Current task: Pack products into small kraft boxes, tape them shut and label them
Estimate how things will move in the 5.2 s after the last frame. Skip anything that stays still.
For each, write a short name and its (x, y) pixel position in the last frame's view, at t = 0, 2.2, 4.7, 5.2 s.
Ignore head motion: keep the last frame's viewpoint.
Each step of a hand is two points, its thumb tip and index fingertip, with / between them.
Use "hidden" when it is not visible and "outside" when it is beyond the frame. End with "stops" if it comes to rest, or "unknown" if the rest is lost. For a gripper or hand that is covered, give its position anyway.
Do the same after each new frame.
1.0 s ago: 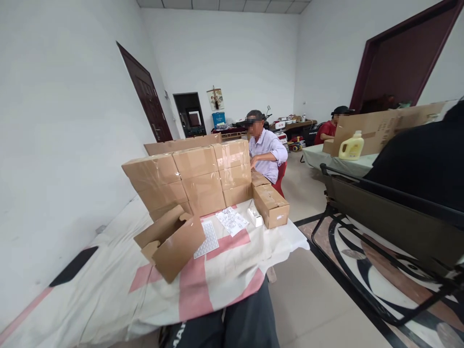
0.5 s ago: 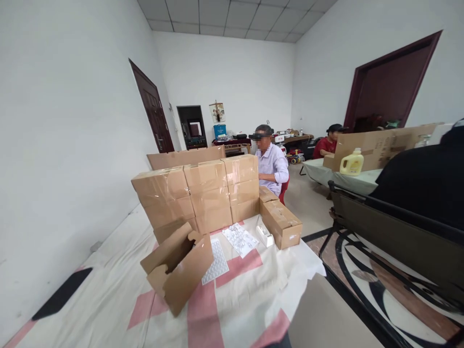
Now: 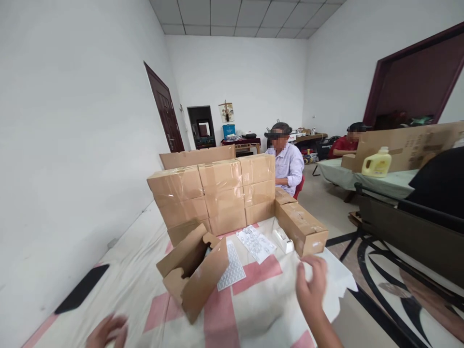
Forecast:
small kraft cardboard box: (194, 273) (210, 281) hidden hidden
left hand: (190, 295)/(190, 285) (212, 297)/(218, 272) unknown
right hand: (301, 265)/(299, 263) (238, 257)/(238, 244) (284, 243)/(285, 246) (284, 242)/(290, 245)

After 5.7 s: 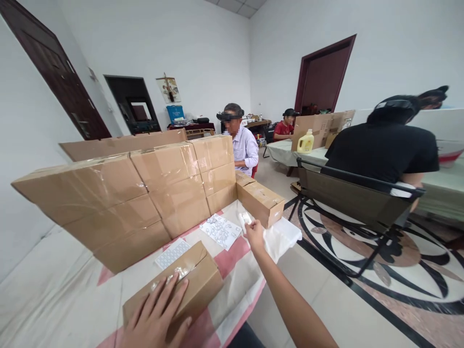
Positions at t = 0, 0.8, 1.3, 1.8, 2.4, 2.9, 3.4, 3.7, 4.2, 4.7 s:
left hand: (181, 314)/(185, 283) (181, 316)/(182, 280) (180, 321)/(183, 284) (179, 320)/(183, 286) (180, 318)/(180, 287) stops
right hand: (245, 223)/(252, 226) (246, 221)/(249, 224) (246, 224)/(249, 226) (246, 217)/(248, 220) (247, 216)/(248, 220) (250, 219)/(254, 222) (251, 223)/(247, 221) (251, 222)/(248, 223) (252, 226)/(249, 227) (254, 233)/(252, 235)

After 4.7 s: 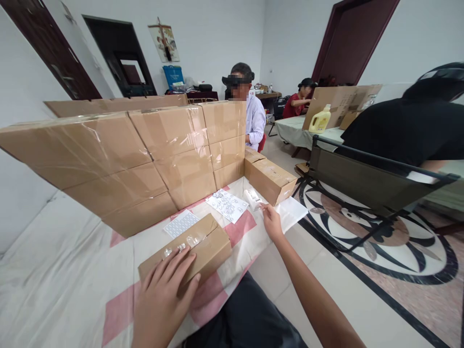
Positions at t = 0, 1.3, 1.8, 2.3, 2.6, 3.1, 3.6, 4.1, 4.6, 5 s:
small kraft cardboard box: (188, 256) (189, 259) (189, 259) (187, 255) (188, 256) (187, 254) (188, 257) (197, 264) (189, 277) (184, 266)
strip of clear tape: hidden hidden hidden hidden hidden (254, 211) (255, 215) (244, 251) (179, 269) (181, 258)
left hand: (194, 274)/(194, 255) (195, 276)/(195, 258) (194, 273)/(193, 255) (193, 272)/(193, 255) (194, 272)/(193, 255) (194, 274)/(193, 255) (193, 273)/(193, 255) (197, 262)/(195, 250) (130, 285)/(136, 290) (171, 266)/(168, 266)
right hand: (264, 209)/(261, 210) (254, 205)/(257, 205) (263, 200)/(264, 211) (256, 206)/(257, 211) (259, 206)/(259, 211) (257, 213)/(259, 215) (256, 208)/(254, 213) (245, 239)/(243, 252) (230, 241)/(233, 245) (197, 246)/(197, 226)

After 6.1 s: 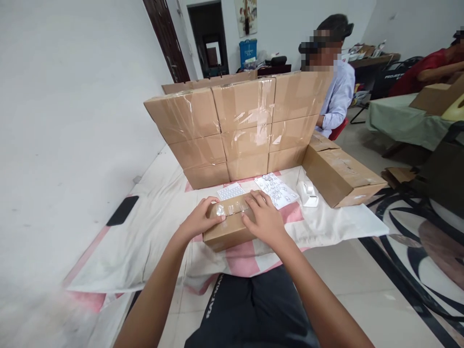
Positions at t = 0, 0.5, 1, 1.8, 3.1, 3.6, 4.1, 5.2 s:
small kraft cardboard box: (230, 222) (192, 229) (194, 229) (190, 230) stops
sheet of small blue-bordered labels: (230, 191) (231, 200) (235, 206) (293, 260) (277, 265) (279, 257) (275, 249) (289, 224)
strip of clear tape: (231, 208) (191, 217) (192, 216) (188, 227) stops
left hand: (224, 216)/(221, 204) (176, 217)/(176, 215) (172, 214)/(176, 215) (281, 242)/(288, 223) (261, 240)/(267, 234) (268, 238)/(273, 232) (269, 234)/(271, 235) (271, 208)/(276, 194)
right hand: (244, 213)/(245, 200) (230, 200)/(236, 186) (231, 192)/(231, 181) (286, 241)/(277, 241) (272, 241)/(263, 239) (278, 241)/(274, 239) (275, 245)/(274, 238) (278, 207)/(279, 213)

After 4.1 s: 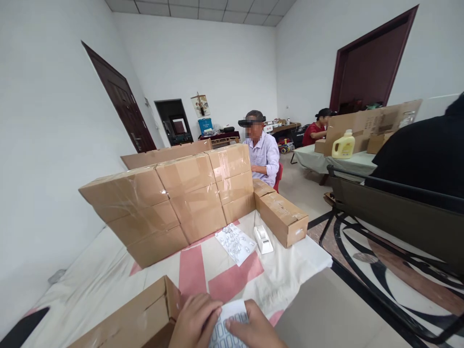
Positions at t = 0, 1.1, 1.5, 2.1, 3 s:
small kraft cardboard box: (134, 321) (134, 321) (134, 321) (134, 321) outside
sheet of small blue-bordered labels: (231, 329) (215, 294) (219, 301) (232, 285) (203, 262)
small label sticker: hidden hidden hidden (172, 288) (187, 303)
left hand: (217, 309)/(222, 309) (199, 279)/(205, 260) (198, 274)/(207, 260) (161, 297)/(171, 293) (141, 336)/(137, 325)
right hand: (224, 324)/(229, 312) (198, 278)/(205, 283) (205, 275)/(212, 285) (217, 255)/(220, 255) (185, 305)/(183, 313)

